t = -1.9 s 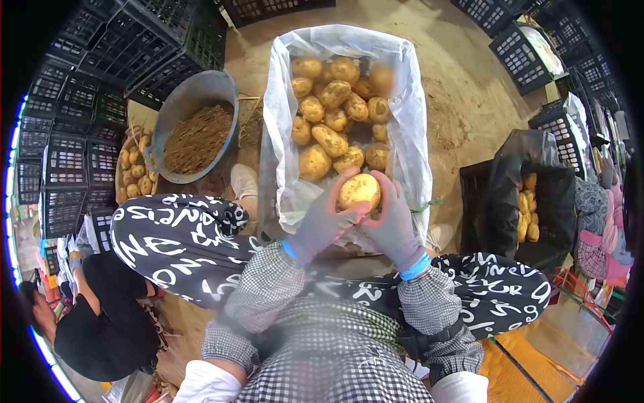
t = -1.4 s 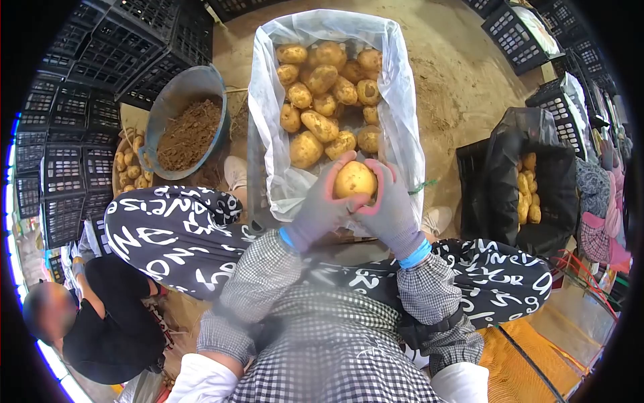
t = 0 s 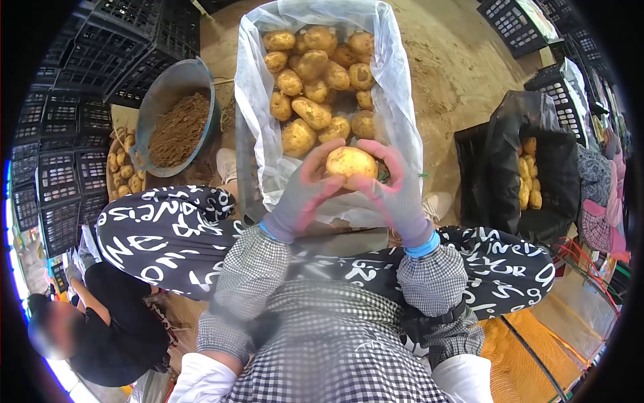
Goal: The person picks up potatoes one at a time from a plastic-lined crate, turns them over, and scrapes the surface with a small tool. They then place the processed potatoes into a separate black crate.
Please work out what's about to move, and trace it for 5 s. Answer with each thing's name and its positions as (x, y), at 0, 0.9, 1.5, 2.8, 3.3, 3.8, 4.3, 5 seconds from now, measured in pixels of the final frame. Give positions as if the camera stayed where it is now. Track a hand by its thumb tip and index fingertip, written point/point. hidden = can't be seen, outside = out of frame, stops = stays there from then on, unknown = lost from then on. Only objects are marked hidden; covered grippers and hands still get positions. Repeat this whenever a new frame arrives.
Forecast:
dirt-patched yellow potato: (361, 76) (361, 76) (361, 76) (369, 73) (370, 153) (533, 179) hidden hidden
large oval potato: (363, 124) (363, 124) (363, 124) (363, 124) (363, 124) (363, 124) (363, 136) (363, 154)
left hand: (342, 178)/(342, 145) (341, 175)/(340, 139) (330, 163)/(334, 138) (378, 89)/(359, 63) (373, 176)/(360, 123) (330, 119)/(324, 108) (374, 120)/(372, 108) (366, 158)/(369, 135)
right hand: (360, 176)/(366, 147) (370, 183)/(365, 145) (376, 181)/(371, 145) (515, 155)/(507, 136) (390, 175)/(376, 132) (546, 216)/(540, 178) (592, 291)/(599, 278) (383, 184)/(393, 140)

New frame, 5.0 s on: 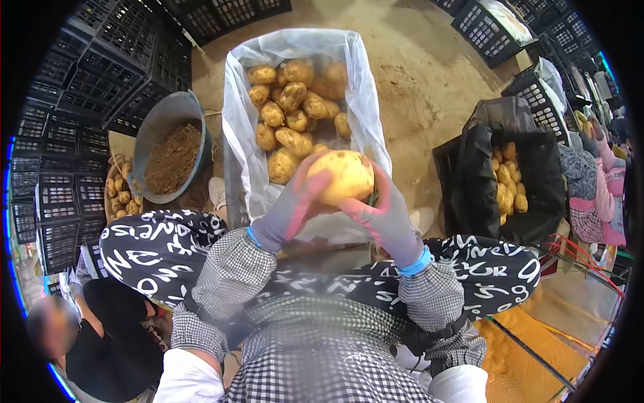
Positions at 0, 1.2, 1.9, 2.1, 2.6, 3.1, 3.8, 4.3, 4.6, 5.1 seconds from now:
large oval potato: (342, 177) (334, 187) (350, 188) (353, 192) (361, 203) (359, 208) (342, 181) (338, 176) (347, 180) (340, 187)
left hand: (327, 177)/(335, 158) (334, 202)/(321, 155) (325, 185)/(320, 164) (329, 186)/(325, 168) (346, 213)/(336, 187) (336, 201)/(332, 188) (328, 192)/(322, 156) (334, 201)/(307, 145) (324, 189)/(316, 150) (309, 172)/(313, 157)
right hand: (345, 199)/(357, 160) (365, 163)/(344, 164) (351, 177)/(348, 165) (355, 177)/(347, 172) (361, 176)/(351, 181) (356, 182)/(350, 186) (340, 181)/(349, 157) (345, 172)/(346, 156) (333, 189)/(342, 155) (327, 209)/(341, 167)

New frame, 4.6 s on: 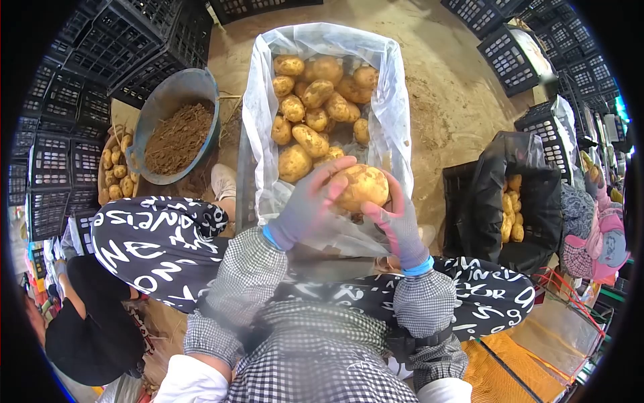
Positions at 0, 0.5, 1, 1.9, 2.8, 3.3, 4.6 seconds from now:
large oval potato: (360, 188) (353, 197) (357, 192) (352, 194) (344, 187) (301, 169) (102, 284)
left hand: (354, 203)/(349, 159) (339, 181)/(341, 165) (346, 179)/(342, 173) (359, 222)/(349, 167) (344, 197)/(335, 162) (258, 157)/(310, 153) (96, 291)/(99, 285)
right hand: (364, 205)/(374, 169) (349, 221)/(368, 180) (357, 198)/(376, 169) (369, 192)/(372, 171) (377, 182)/(368, 170) (375, 166)/(370, 151) (362, 168)/(359, 156)

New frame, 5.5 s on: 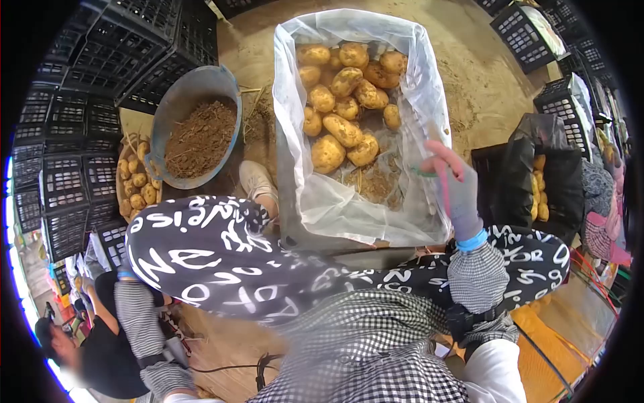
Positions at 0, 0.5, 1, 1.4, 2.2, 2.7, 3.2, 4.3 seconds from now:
plump yellow-brown potato: (392, 61) (394, 62) (408, 115) (400, 187) (384, 177) (385, 176) (385, 179) (390, 192)
small scraper with green cord: hidden hidden (463, 142) (448, 150) (411, 169) (404, 178) (394, 189) hidden
left hand: (118, 226)/(111, 223) (401, 80)/(390, 58) (436, 120)/(418, 98) (399, 181)/(396, 166) (383, 170)/(381, 160) (377, 159)/(392, 161) (375, 162)/(390, 170) (379, 170)/(400, 185)
right hand: (435, 163)/(427, 150) (459, 166)/(454, 151) (448, 169)/(453, 147) (408, 199)/(410, 165) (424, 187)/(420, 161) (419, 195)/(413, 169) (415, 205)/(406, 182) (411, 209)/(407, 172)

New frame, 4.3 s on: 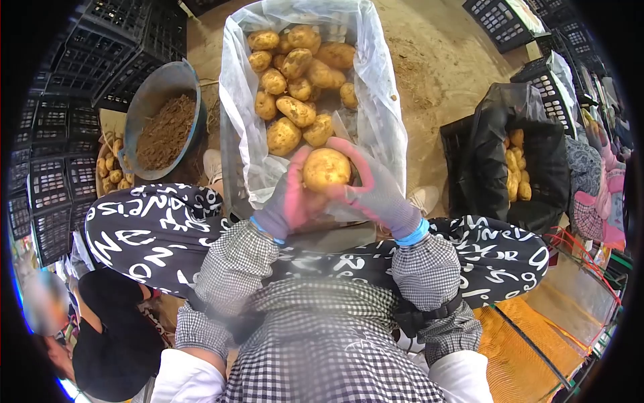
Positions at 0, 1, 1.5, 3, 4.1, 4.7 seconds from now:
plump yellow-brown potato: (326, 170) (331, 171) (341, 170) (356, 165) (335, 164) (331, 157)
left hand: (302, 145)/(331, 161) (319, 178)/(339, 173) (320, 149)/(342, 167) (346, 179)/(339, 133) (320, 152)/(334, 149) (327, 169)/(319, 128)
right hand: (330, 183)/(334, 144) (342, 169)/(339, 152) (352, 163)/(350, 151) (378, 153)/(352, 149) (336, 190)/(353, 145) (345, 179)/(354, 132)

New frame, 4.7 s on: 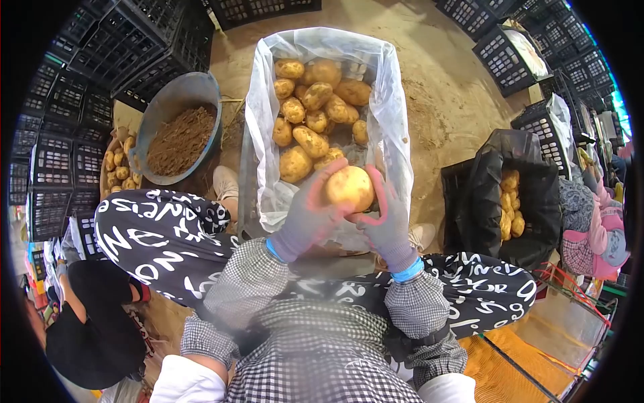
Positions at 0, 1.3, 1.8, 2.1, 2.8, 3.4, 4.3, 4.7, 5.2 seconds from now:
plump yellow-brown potato: (349, 189) (349, 193) (345, 195) (498, 153) hidden hidden hidden hidden hidden
speckled oval potato: (289, 70) (289, 70) (289, 70) (289, 70) (307, 68) (333, 189) (325, 190) (329, 207) (326, 191)
left hand: (348, 200)/(342, 162) (332, 176)/(349, 178) (321, 171)/(355, 179) (351, 147)/(351, 146) (315, 69)/(301, 67) (330, 195)/(326, 163) (326, 199)/(329, 172) (332, 197)/(332, 189) (310, 178)/(326, 169)
right hand: (358, 210)/(371, 169) (339, 218)/(366, 168) (333, 220)/(358, 171) (480, 155)/(508, 150) (467, 160)/(475, 145) (352, 201)/(351, 173) (338, 212)/(349, 172) (342, 217)/(345, 184) (335, 212)/(345, 171)

